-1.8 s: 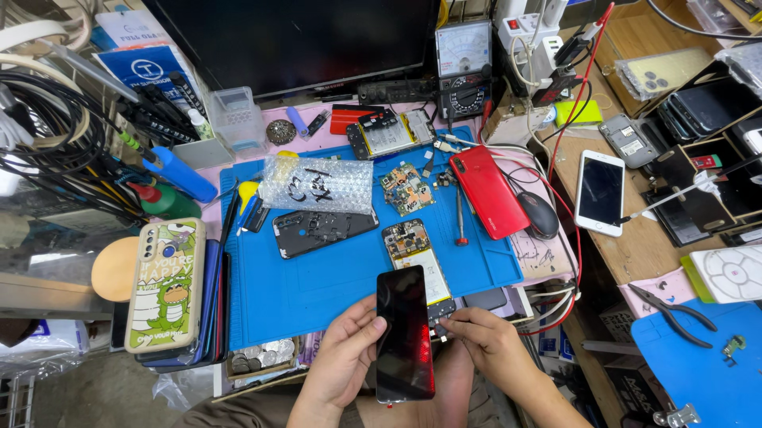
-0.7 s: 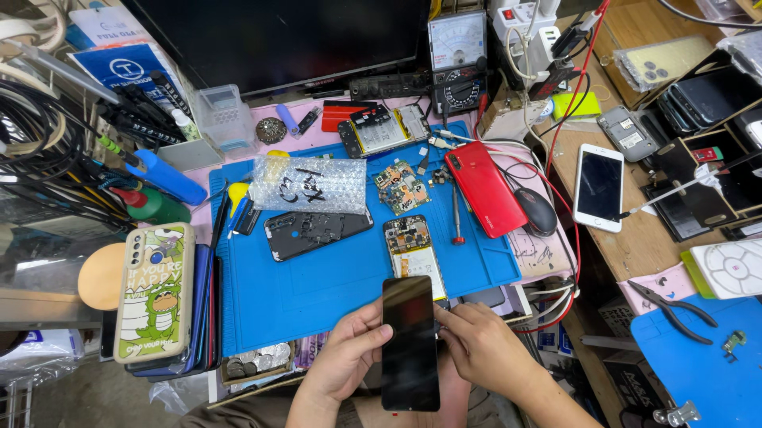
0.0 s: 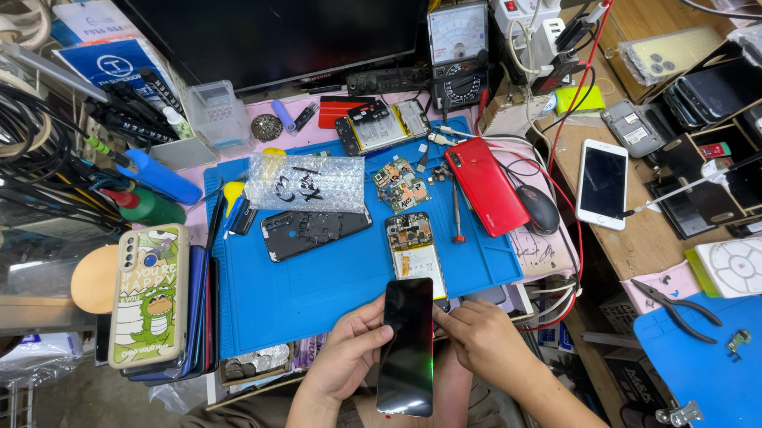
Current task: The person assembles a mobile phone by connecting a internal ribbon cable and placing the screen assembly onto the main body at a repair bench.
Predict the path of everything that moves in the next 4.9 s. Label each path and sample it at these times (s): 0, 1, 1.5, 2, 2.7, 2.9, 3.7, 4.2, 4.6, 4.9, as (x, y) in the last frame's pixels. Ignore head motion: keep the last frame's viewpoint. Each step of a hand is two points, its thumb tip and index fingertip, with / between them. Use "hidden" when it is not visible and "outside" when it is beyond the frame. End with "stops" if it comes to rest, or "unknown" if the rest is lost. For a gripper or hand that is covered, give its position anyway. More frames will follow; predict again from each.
black phone screen assembly: (406, 347) (437, 360) (456, 362) (473, 364) (471, 365) (471, 364) (484, 344) (490, 329) (492, 321) (483, 291)
open phone body with exposed battery and board: (416, 259) (416, 259) (416, 259) (415, 266) (400, 278) (397, 283) (396, 287) (402, 297) (390, 287) (389, 279)
left hand: (393, 329)/(403, 288) (413, 342)/(397, 293) (382, 252)/(444, 214) (385, 254)/(427, 232) (367, 297)/(395, 247) (367, 303)/(387, 255) (369, 313)/(375, 262) (400, 339)/(418, 257) (424, 327)/(432, 270) (424, 324)/(422, 258)
right hand: (453, 334)/(434, 310) (457, 390)/(435, 342) (469, 376)/(448, 335) (489, 377)/(461, 339) (497, 375)/(472, 348) (496, 371)/(475, 354) (522, 314)/(507, 334) (542, 286)/(499, 310) (540, 280)/(502, 299) (540, 244)/(502, 270)

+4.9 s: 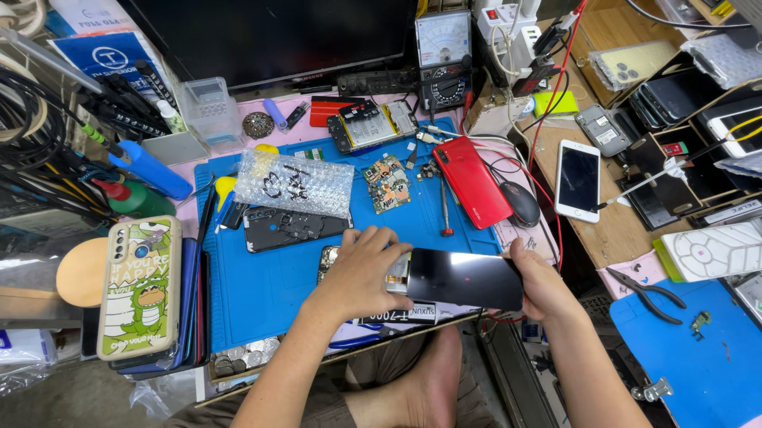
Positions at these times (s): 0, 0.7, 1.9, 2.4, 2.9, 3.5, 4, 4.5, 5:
black phone screen assembly: (466, 279) (460, 261) stops
open phone body with exposed battery and board: (375, 270) (363, 270) (349, 272) (344, 278) (361, 276) stops
left hand: (409, 314)/(408, 251) (408, 302)/(392, 244) (429, 295)/(417, 242) (431, 303)/(418, 238) (440, 427)/(457, 390) (433, 385)/(438, 370) (370, 293)/(368, 258) (342, 307)/(343, 267) (336, 313)/(334, 275)
right hand: (520, 238)/(484, 265) (503, 223)/(489, 248) (505, 250)/(502, 234) (513, 259)/(515, 247) (391, 374)/(393, 358) (387, 375)/(382, 360) (404, 390)/(403, 382) (389, 386)/(392, 380) (387, 399)/(390, 396)

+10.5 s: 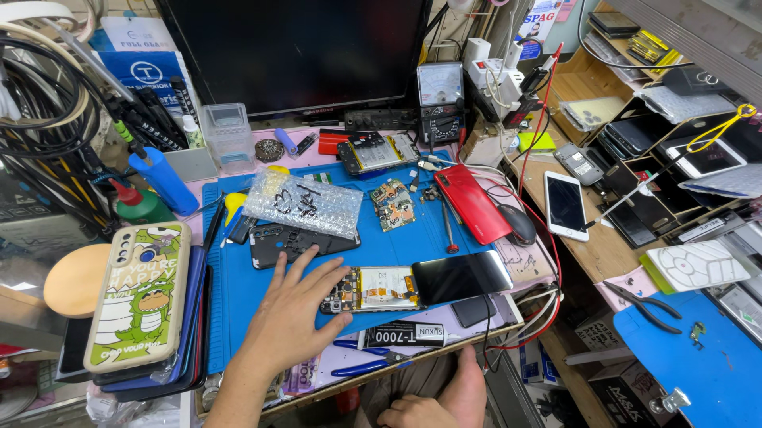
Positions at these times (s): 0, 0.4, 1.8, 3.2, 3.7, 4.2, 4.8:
right hand: outside/(387, 424) outside/(387, 424) outside/(387, 424) (476, 321)/(474, 292) (486, 309)/(471, 257) (486, 307)/(470, 252) (496, 307)/(482, 251)

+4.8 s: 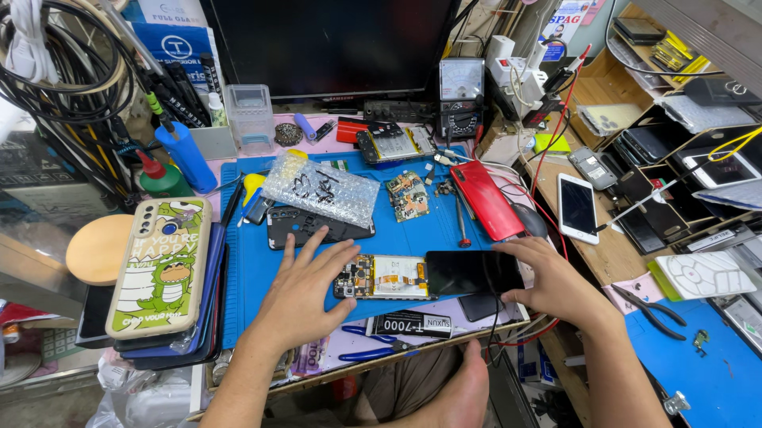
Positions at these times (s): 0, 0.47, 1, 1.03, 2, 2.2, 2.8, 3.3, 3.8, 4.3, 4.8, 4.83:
black phone screen assembly: (474, 272) (486, 275) (491, 273) (491, 274) (477, 255) (480, 246) (467, 236) (463, 237) (458, 241) stops
left hand: (351, 305)/(358, 246) (353, 305)/(357, 247) (354, 302)/(356, 248) (354, 303)/(356, 248) (352, 312)/(355, 247) (352, 311)/(355, 246) (352, 312)/(357, 246) (354, 313)/(359, 247) (352, 315)/(358, 262) (352, 314)/(359, 272) (356, 313)/(361, 265) (356, 314)/(361, 265)
right hand: (505, 302)/(495, 246) (520, 308)/(521, 240) (524, 306)/(532, 242) (524, 307)/(532, 242) (510, 286)/(515, 232) (519, 272)/(510, 217) (504, 252)/(487, 192) (507, 247)/(499, 200) (528, 249)/(524, 244) (524, 247)/(520, 243) (523, 268)/(525, 266) (511, 281)/(512, 278)

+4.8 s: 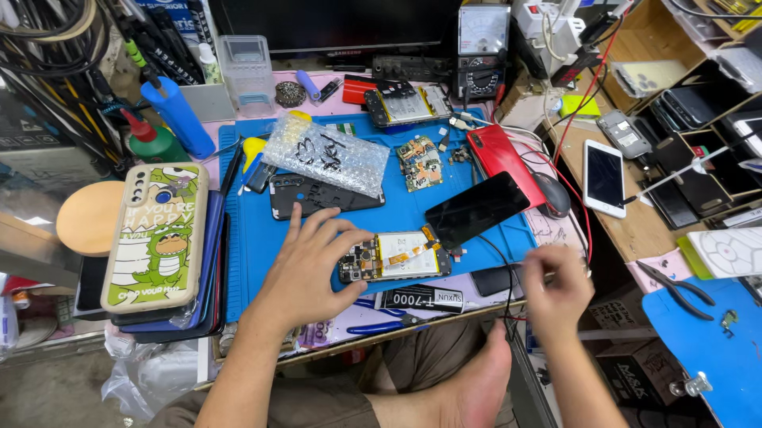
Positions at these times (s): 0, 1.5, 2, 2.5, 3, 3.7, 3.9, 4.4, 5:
open phone body with exposed battery and board: (393, 257) (297, 320) (297, 320) (297, 320) (297, 320) (352, 279) stops
thin black tweezers: (231, 170) hidden hidden (391, 388) (427, 350) (406, 293) stops
left hand: (362, 291)/(368, 239) (249, 201)/(247, 188) (178, 225)/(171, 220) (382, 334)/(389, 331) (342, 292)/(345, 289) (365, 300)/(362, 237) stops
right hand: (528, 259)/(530, 256) (410, 342)/(407, 336) (381, 362)/(375, 359) (427, 354)/(399, 350) (438, 336)/(423, 350) (429, 305)/(426, 289) (430, 304)/(427, 288) (427, 304)/(419, 289) (431, 305)/(421, 291)

